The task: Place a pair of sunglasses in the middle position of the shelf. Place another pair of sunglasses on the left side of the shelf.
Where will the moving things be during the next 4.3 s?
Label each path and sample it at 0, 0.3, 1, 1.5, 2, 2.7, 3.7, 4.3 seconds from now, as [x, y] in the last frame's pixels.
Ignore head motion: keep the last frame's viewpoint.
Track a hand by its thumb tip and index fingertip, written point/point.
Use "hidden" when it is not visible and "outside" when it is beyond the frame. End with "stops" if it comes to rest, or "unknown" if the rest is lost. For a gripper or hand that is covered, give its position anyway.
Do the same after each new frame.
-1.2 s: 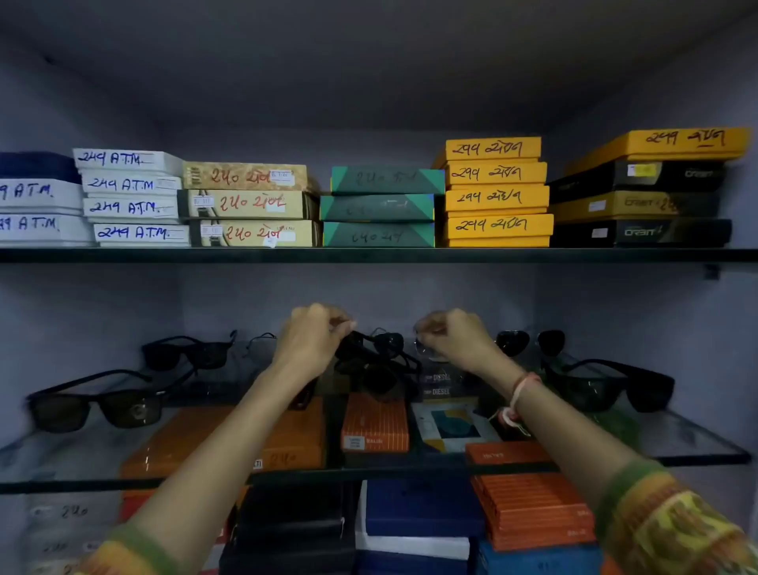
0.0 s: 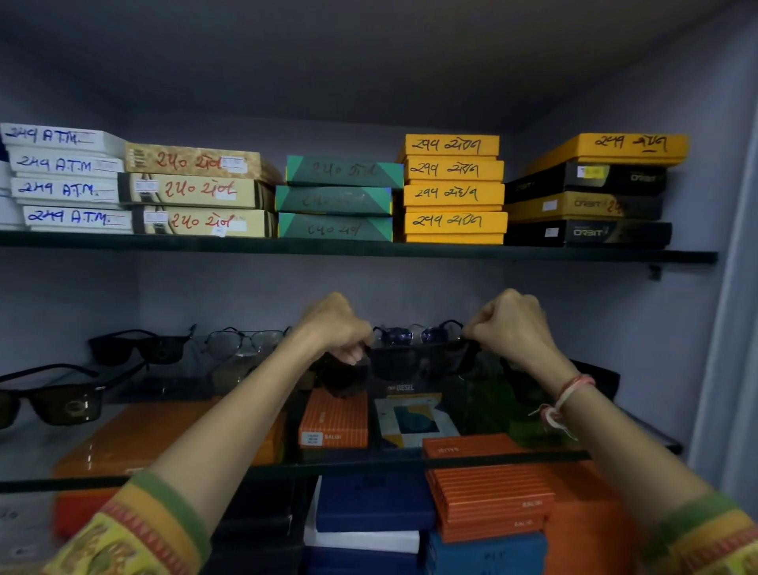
black sunglasses: [420, 359] [436, 375] [444, 378] stops
brown-tinted sunglasses: [341, 377] [341, 377] [341, 377] [322, 369] [298, 364] [317, 368] [325, 386] [315, 385]
dark brown sunglasses: hidden [247, 386] [247, 386] [247, 386] [247, 386] [247, 386] [235, 384] [238, 351]
left hand: [373, 340]/[364, 350] [386, 355]/[383, 362] [374, 346]/[363, 360] [262, 383]/[263, 362] [274, 342]/[271, 345] [279, 350]/[273, 352] [249, 364]/[226, 359] [184, 340]/[186, 333]
right hand: [464, 328]/[470, 334] [476, 346]/[487, 351] [463, 323]/[464, 324] [320, 375]/[349, 358] [317, 359]/[317, 347] [361, 339]/[361, 340] [348, 340]/[368, 338] [238, 329]/[248, 334]

